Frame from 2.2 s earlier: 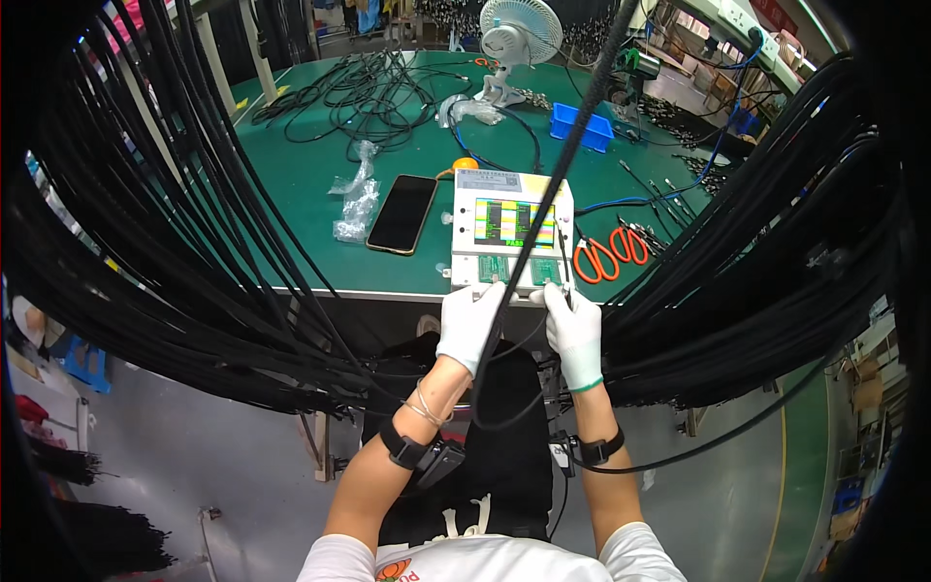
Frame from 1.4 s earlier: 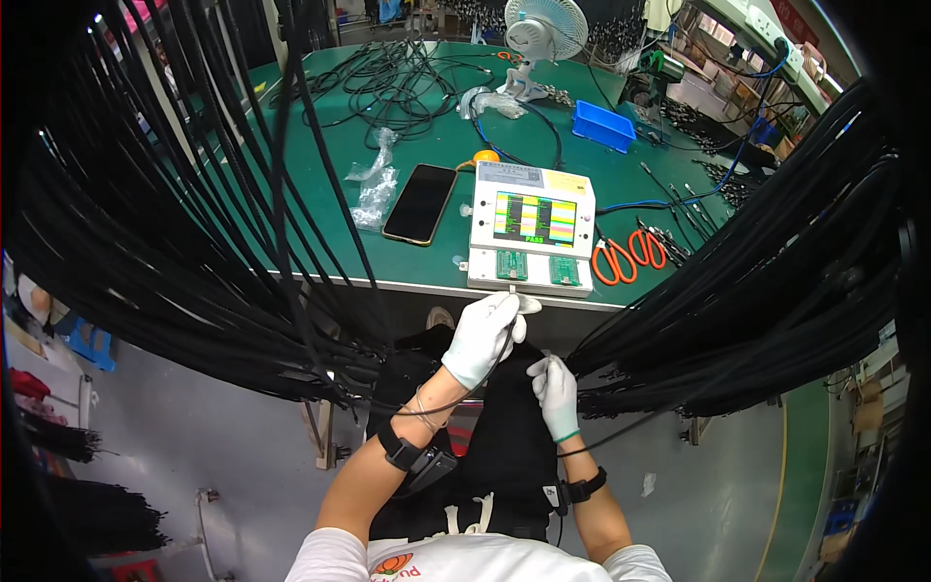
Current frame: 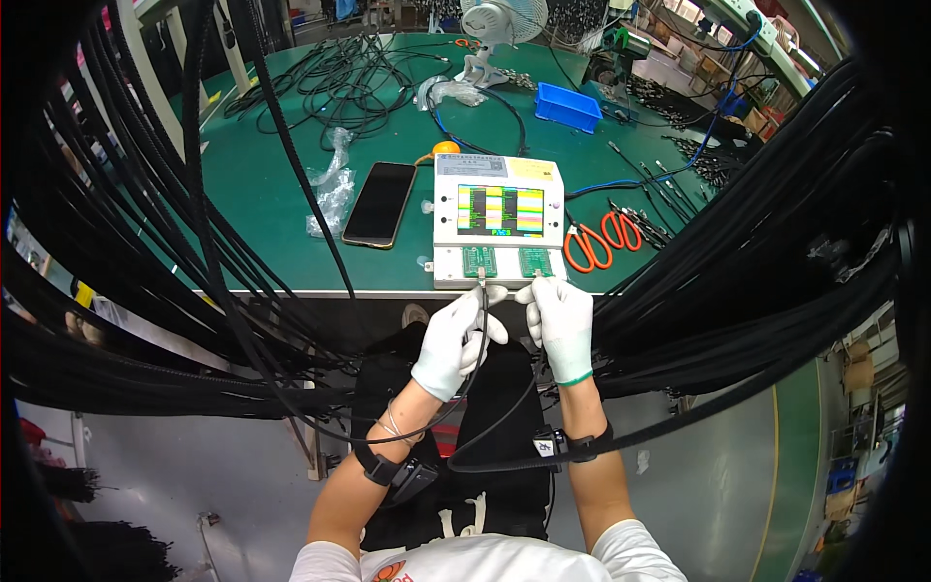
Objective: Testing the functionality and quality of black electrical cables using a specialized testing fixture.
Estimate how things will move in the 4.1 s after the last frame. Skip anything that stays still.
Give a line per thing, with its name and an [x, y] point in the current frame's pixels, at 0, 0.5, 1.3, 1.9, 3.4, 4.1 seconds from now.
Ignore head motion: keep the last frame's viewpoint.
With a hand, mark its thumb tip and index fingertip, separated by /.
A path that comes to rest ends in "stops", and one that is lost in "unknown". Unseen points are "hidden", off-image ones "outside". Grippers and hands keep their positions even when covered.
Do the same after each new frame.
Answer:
black braided cable: [291, 407] [256, 297] [351, 367] [351, 367] hidden hidden
black braided cable: hidden hidden [584, 136] [544, 374] [373, 334] [476, 292]
left hand: [472, 302]/[500, 303] [499, 385]/[520, 373] [520, 361]/[538, 371] [518, 389]/[525, 394] [488, 303]/[494, 310] [487, 288]/[502, 299]
right hand: [539, 281]/[524, 303] [821, 278]/[845, 257] [557, 263]/[574, 202] [540, 417]/[528, 406] [544, 308]/[534, 306] [544, 302]/[536, 299]

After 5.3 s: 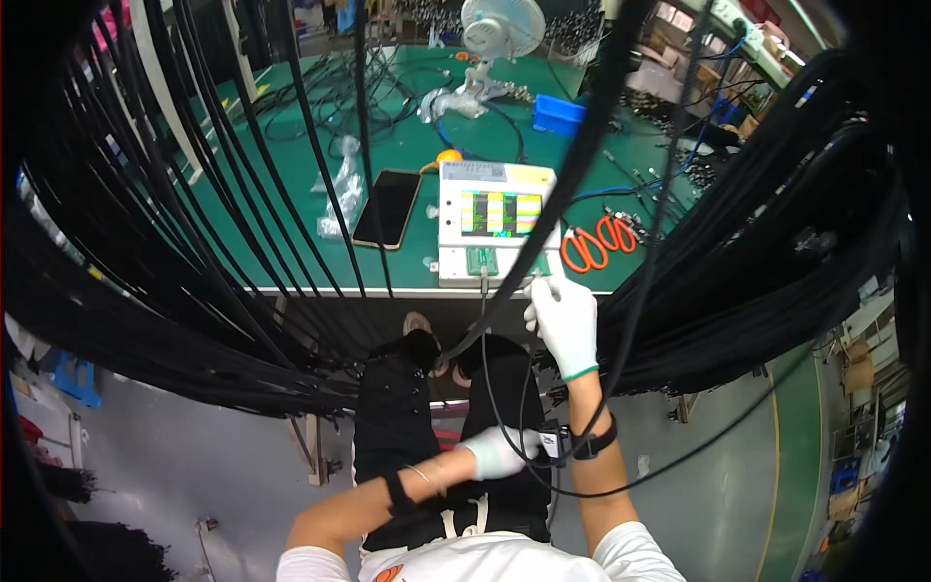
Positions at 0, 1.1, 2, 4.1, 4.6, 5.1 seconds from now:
black braided cable: [502, 298] [446, 348] [446, 348] hidden hidden hidden
black braided cable: hidden hidden [595, 391] [504, 329] [498, 331] [511, 339]
left hand: [530, 450]/[533, 446] [556, 283]/[561, 256] [511, 376]/[523, 385] [496, 290]/[502, 295] [483, 294]/[493, 295] [551, 438]/[565, 426]

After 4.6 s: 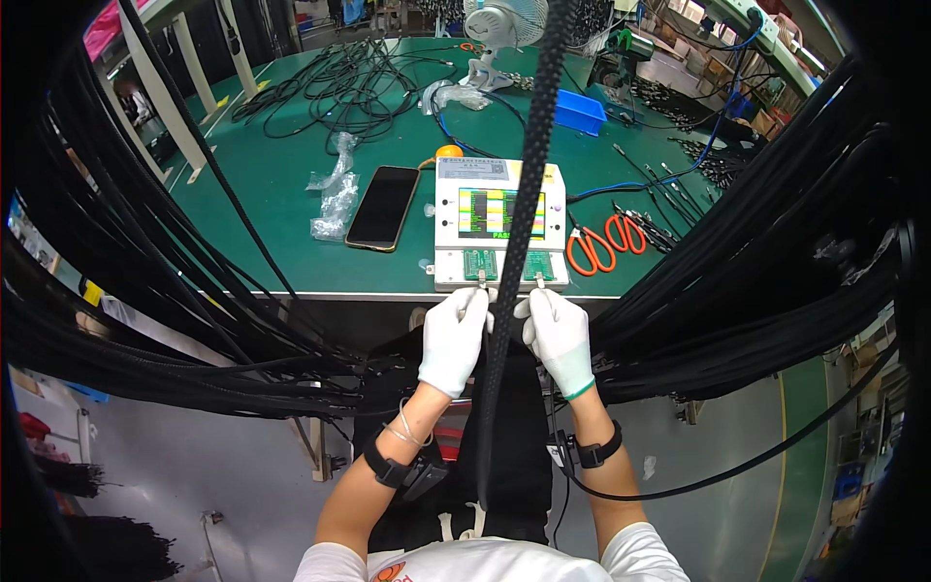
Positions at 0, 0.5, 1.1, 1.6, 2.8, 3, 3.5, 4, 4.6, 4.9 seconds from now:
black braided cable: [499, 335] [514, 342] [501, 344] [421, 407] [421, 407] [421, 407] [503, 339] hidden hidden hidden
black braided cable: hidden hidden hidden [597, 233] [572, 380] [574, 390] [582, 345] [606, 354] [475, 411] [424, 344]
left hand: [483, 297]/[493, 298] [553, 444]/[567, 432] [463, 309]/[473, 277] [520, 375]/[537, 382] [508, 422]/[512, 433] [512, 424]/[514, 435] [478, 294]/[475, 297] [505, 313]/[502, 305] [483, 297]/[504, 306] [480, 289]/[502, 301]
right hand: [537, 295]/[522, 317] [531, 294]/[539, 303] unknown

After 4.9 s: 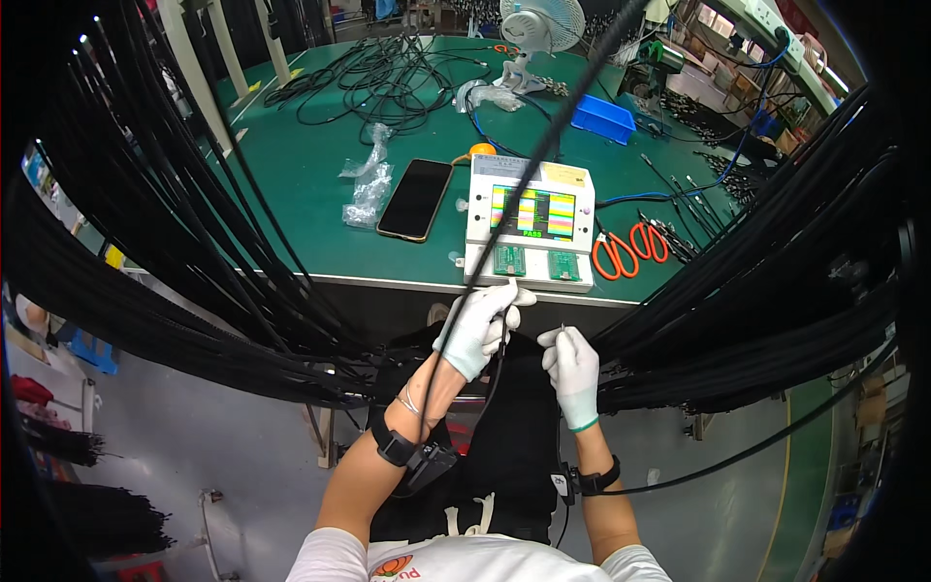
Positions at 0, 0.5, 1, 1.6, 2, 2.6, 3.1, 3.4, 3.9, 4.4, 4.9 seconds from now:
black braided cable: [448, 335] [518, 341] [481, 340] [421, 325] [430, 330] [420, 392] [420, 392] [420, 392] [516, 349] stops
black braided cable: hidden hidden hidden hidden hidden hidden hidden [855, 124] [655, 212] [636, 217] [654, 224]
left hand: [506, 285]/[527, 299] [508, 274]/[522, 291] [486, 305]/[508, 320] [567, 457]/[572, 454] [334, 273]/[351, 247] [510, 303]/[543, 298] [549, 285]/[562, 258] [562, 273]/[580, 251] [478, 270]/[484, 280] [511, 274]/[521, 288] [482, 280]/[500, 291]
right hand: [563, 337]/[545, 345] [559, 316]/[543, 327] [564, 293]/[548, 307] [566, 281]/[551, 299] [797, 230]/[826, 189] unknown

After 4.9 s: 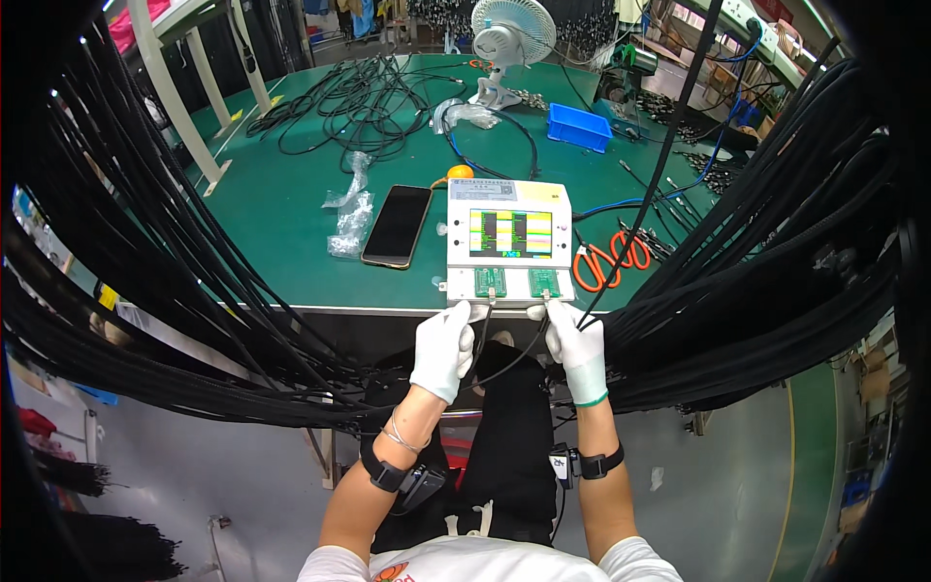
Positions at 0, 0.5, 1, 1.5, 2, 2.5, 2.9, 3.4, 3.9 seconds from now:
black braided cable: [633, 233] [617, 236] [620, 305] [556, 361] [536, 358] [541, 357] [568, 357] [470, 359] [558, 342]
left hand: [466, 302]/[485, 311] [492, 296]/[503, 307] [521, 394]/[530, 404] [519, 396]/[531, 400] [506, 361]/[515, 361] [497, 316]/[497, 319] [497, 310]/[503, 315] [492, 316]/[503, 325] [454, 432]/[454, 443]
right hand: [553, 301]/[532, 315] [546, 303]/[528, 321] [549, 365]/[530, 369] [545, 381]/[540, 366] [566, 339]/[548, 337] [550, 313]/[533, 329] [544, 313]/[529, 332] [548, 304]/[528, 326] [503, 390]/[486, 398]

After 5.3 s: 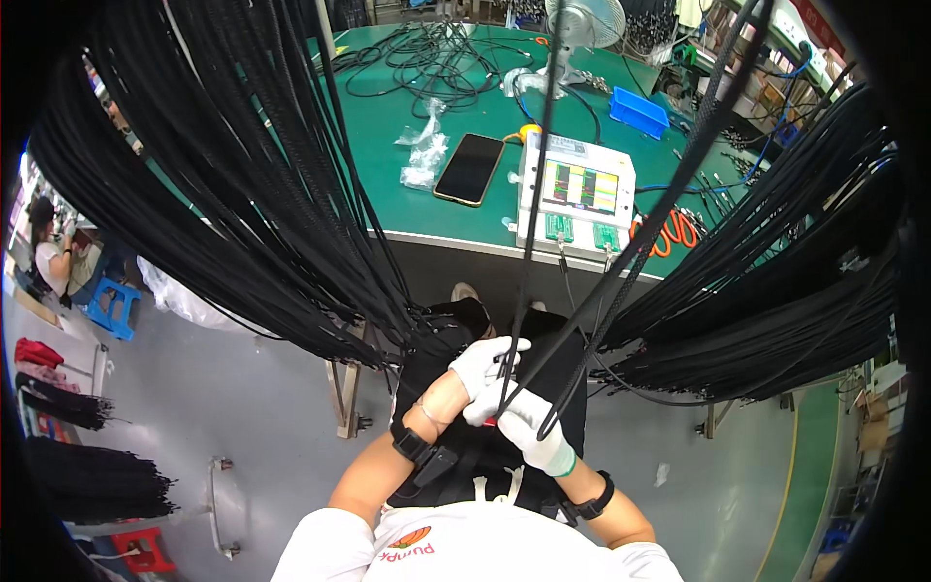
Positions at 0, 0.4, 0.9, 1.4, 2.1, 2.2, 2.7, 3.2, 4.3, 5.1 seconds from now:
black braided cable: [604, 313] [604, 313] [604, 313] [499, 279] [506, 289] [538, 263] [443, 280] [443, 280] [443, 280] hidden
black braided cable: [560, 342] [583, 363] [645, 365] [557, 305] [652, 379] [626, 344] [603, 448] [605, 460] [609, 462] [531, 320]
left hand: [509, 343]/[522, 348] [514, 381]/[520, 379] [508, 318]/[517, 328] [549, 243]/[559, 260] [546, 252]/[558, 258] [544, 258]/[560, 267] [551, 257]/[570, 273] [547, 251]/[570, 264] [513, 316]/[517, 320] [487, 237]/[493, 209]
right hand: [504, 403]/[489, 395] [515, 363]/[503, 365] [613, 368]/[603, 368] [608, 259]/[598, 270] [577, 324]/[572, 315] [576, 327]/[569, 321] [610, 294]/[586, 306] [601, 274]/[583, 286] [605, 257]/[583, 273] unknown

